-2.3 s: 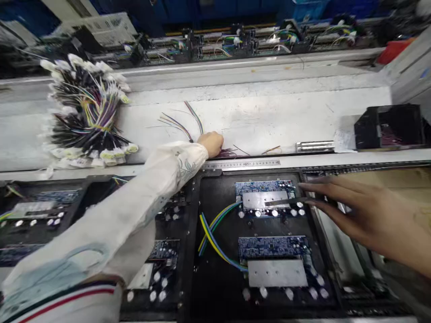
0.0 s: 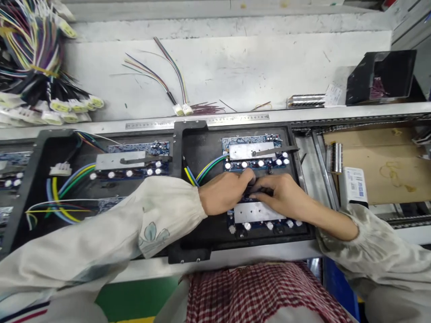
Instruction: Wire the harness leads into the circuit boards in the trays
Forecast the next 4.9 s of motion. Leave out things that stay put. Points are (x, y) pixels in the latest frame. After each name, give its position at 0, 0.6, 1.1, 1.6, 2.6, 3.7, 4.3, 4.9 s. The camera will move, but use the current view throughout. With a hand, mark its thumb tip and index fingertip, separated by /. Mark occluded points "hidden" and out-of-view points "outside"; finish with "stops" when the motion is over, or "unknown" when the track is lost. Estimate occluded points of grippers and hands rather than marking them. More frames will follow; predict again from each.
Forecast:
multicolored wire harness with white plug: (162, 83) (162, 83) (162, 83) (151, 59) (200, 142) (192, 130) (195, 126) (195, 125)
left hand: (240, 192)/(249, 185) (238, 192)/(247, 187) (196, 108)/(203, 112) (114, 31)/(128, 41) (206, 151)/(199, 145) (185, 127)/(179, 122) (191, 122)/(187, 120) (194, 121)/(186, 119)
right hand: (253, 194)/(249, 195) (254, 193)/(248, 196) (265, 194)/(246, 199) (300, 197)/(284, 191) (235, 188)/(241, 192) (223, 137)/(223, 136) (220, 139)/(221, 137) (222, 141)/(222, 139)

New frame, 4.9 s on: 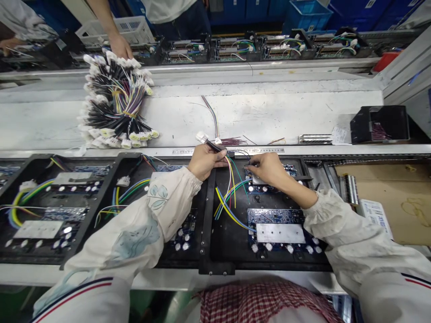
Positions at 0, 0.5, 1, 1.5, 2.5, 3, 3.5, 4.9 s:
right hand: (246, 167)/(246, 165) (245, 172)/(247, 171) (247, 167)/(247, 164) (248, 168)/(247, 165) (249, 167)/(247, 165) (248, 168)/(246, 166) (239, 178)/(246, 180) (263, 161)/(263, 161)

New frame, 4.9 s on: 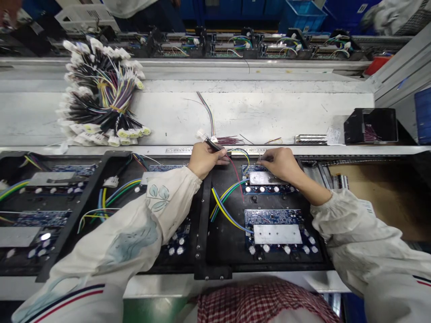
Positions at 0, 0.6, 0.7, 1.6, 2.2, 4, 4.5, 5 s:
multicolored wire harness with white plug: (222, 151) (222, 153) (222, 153) (233, 158) (219, 164) stops
multicolored wire harness with white plug: (210, 115) (210, 115) (210, 115) (210, 115) (209, 104) (272, 198) stops
right hand: (260, 161)/(260, 161) (242, 169)/(246, 166) (243, 169)/(246, 167) (236, 157)/(236, 156) (340, 186)/(333, 177) unknown

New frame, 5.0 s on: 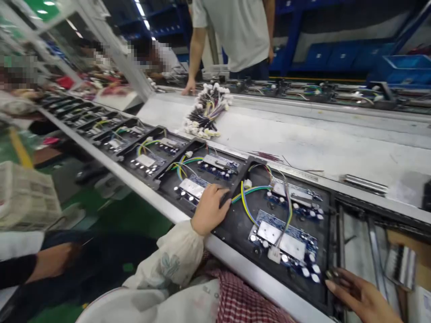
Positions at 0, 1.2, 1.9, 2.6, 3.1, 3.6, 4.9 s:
multicolored wire harness with white plug: (255, 166) (240, 141) (194, 136) (194, 138) hidden hidden hidden
multicolored wire harness with white plug: (290, 208) (273, 187) (200, 164) (200, 165) hidden hidden hidden
black tray with blue circuit boards: (277, 224) (264, 201) (193, 175) (193, 177) (196, 177) stops
left hand: (230, 200)/(231, 193) (205, 174)/(208, 167) (163, 157)/(165, 151) (163, 159)/(165, 152) unknown
right hand: (326, 278)/(326, 274) (303, 266)/(303, 262) (209, 211)/(214, 211) (207, 211)/(214, 211) (218, 228)/(224, 220) outside outside

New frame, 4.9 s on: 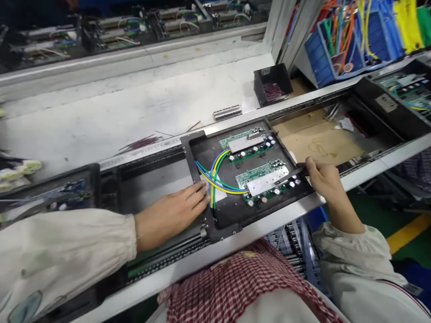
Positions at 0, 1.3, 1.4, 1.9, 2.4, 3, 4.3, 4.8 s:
black tray with green circuit boards: (244, 172) (214, 189) (208, 190) (195, 197) stops
short maroon wire: hidden hidden hidden hidden (139, 125) (176, 146) (178, 153) hidden
left hand: (191, 209)/(210, 201) (128, 209)/(146, 199) (113, 174)/(126, 167) (138, 147)/(141, 144) (126, 131)/(132, 127) (166, 147)/(171, 149) (173, 161)/(176, 153) (126, 147)/(126, 146)
right hand: (305, 159)/(304, 175) (263, 189)/(268, 195) (256, 194)/(264, 200) (214, 130)/(238, 141) (165, 125)/(181, 133) (181, 148)/(178, 151) (181, 155)/(182, 158) (184, 155)/(182, 158)

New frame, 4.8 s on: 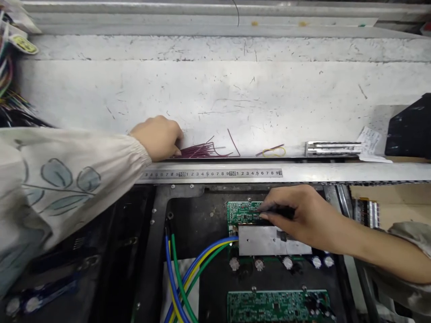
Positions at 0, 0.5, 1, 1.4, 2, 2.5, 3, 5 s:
short maroon wire: hidden (202, 135) (228, 208) (262, 302) (264, 310) (267, 314) (268, 311) hidden
left hand: (175, 147)/(175, 145) (183, 136)/(187, 142) (244, 297)/(231, 298) (250, 304)/(260, 303) (254, 311)/(263, 313) (251, 313)/(267, 320) (253, 310)/(269, 300) unknown
right hand: (268, 213)/(263, 217) (267, 215)/(263, 220) (285, 281)/(276, 275) (272, 313)/(267, 305) (275, 318)/(272, 315) (278, 319)/(277, 317) outside unknown

